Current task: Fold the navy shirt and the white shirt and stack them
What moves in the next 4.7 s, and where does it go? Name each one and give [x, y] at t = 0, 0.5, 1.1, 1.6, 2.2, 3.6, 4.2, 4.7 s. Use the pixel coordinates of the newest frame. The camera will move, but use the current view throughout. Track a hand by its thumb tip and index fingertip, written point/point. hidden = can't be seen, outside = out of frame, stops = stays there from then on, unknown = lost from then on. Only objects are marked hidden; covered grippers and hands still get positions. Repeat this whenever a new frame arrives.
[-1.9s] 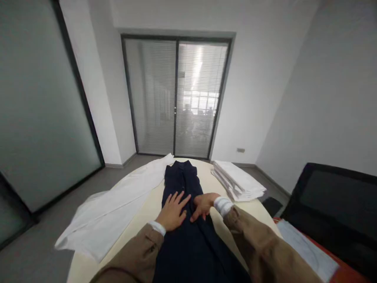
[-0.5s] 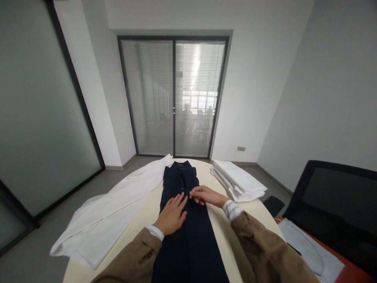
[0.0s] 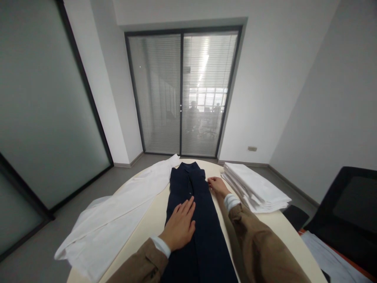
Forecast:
navy shirt: [196, 224] [197, 217] [195, 222] [199, 230] [196, 224] [199, 222] [205, 246] [203, 242]
right hand: [208, 178]/[207, 182] [205, 172]/[204, 176] [193, 187]/[194, 180] [200, 199]/[199, 189] [210, 188]/[210, 183] [209, 179]/[208, 177] [223, 211]/[217, 218] [214, 207]/[211, 203]

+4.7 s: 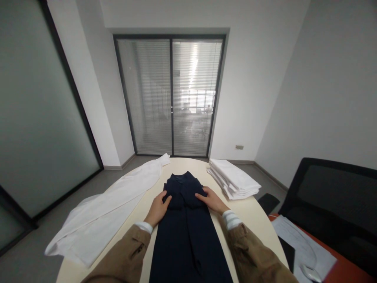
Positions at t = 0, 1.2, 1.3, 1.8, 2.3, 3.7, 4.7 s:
navy shirt: [187, 225] [186, 221] [186, 221] [184, 226] [185, 227] [186, 220] [186, 215]
right hand: [196, 194]/[195, 193] [196, 204]/[196, 190] [197, 202]/[196, 189] [207, 213]/[208, 220] [206, 212]/[203, 212] [199, 208]/[196, 196] [205, 224]/[195, 205]

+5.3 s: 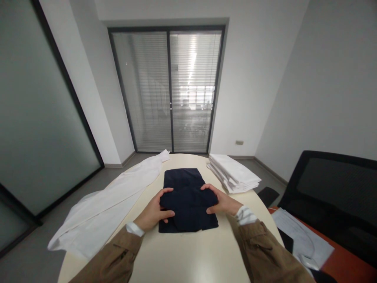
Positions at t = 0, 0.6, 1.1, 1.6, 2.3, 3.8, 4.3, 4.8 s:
navy shirt: [187, 200] [187, 201] [187, 201] [188, 201] [187, 202] [187, 227] stops
left hand: [175, 212]/[172, 192] [172, 201]/[168, 192] [175, 209]/[172, 211] [174, 215]/[182, 201] [186, 230]/[192, 219] [169, 193]/[168, 182] [177, 195]/[176, 184] [180, 206]/[174, 190]
right hand: [208, 214]/[203, 191] [207, 199]/[208, 189] [209, 219]/[208, 211] [208, 226]/[204, 215] [188, 208]/[184, 194] [190, 191]/[191, 189] [190, 193]/[191, 184] [188, 207]/[189, 189]

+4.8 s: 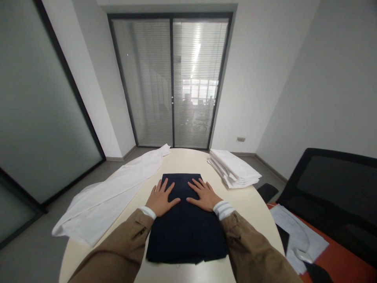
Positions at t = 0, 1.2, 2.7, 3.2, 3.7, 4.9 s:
navy shirt: [185, 219] [185, 217] [186, 203] [187, 202] [189, 207] [188, 203]
left hand: [179, 199]/[173, 183] [169, 187]/[168, 179] [170, 191]/[171, 185] [170, 190]/[171, 186] [167, 191]/[161, 192] [166, 186]/[165, 184]
right hand: [187, 199]/[188, 183] [186, 203]/[183, 187] [201, 191]/[198, 183] [201, 189]/[199, 184] [206, 189]/[206, 189] [203, 186]/[202, 183]

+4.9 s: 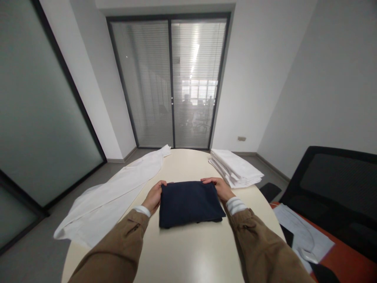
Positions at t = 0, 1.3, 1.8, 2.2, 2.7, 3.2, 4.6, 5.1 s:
left hand: [168, 186]/[166, 185] [186, 208]/[188, 190] [184, 195]/[181, 184] [189, 200]/[184, 184] [182, 197]/[183, 185] [182, 195]/[181, 184] [182, 195]/[179, 184] [182, 194]/[177, 184]
right hand: [205, 186]/[203, 183] [187, 195]/[186, 184] [187, 189]/[189, 179] [194, 184]/[200, 178] [184, 193]/[186, 181] [187, 189]/[192, 179] stops

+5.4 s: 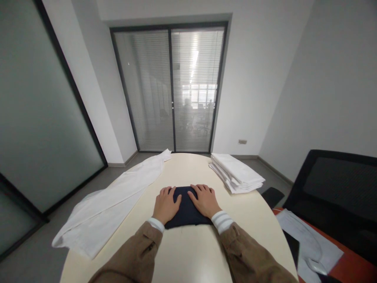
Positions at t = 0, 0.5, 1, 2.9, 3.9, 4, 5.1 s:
navy shirt: [187, 207] [189, 203] [189, 196] [238, 163] stops
white long-sleeved shirt: [111, 204] [111, 204] [111, 204] [111, 204] [113, 205] [125, 203] [133, 212]
left hand: [180, 195]/[176, 188] [175, 184]/[176, 185] [174, 179]/[173, 177] [168, 181]/[169, 180] [156, 189]/[157, 186] [161, 189]/[165, 187] [180, 190]/[180, 190]
right hand: [190, 191]/[191, 186] [193, 181]/[198, 186] [194, 181]/[199, 182] [253, 156]/[255, 157] [197, 181]/[195, 178] [193, 188]/[190, 184] [184, 191]/[185, 182]

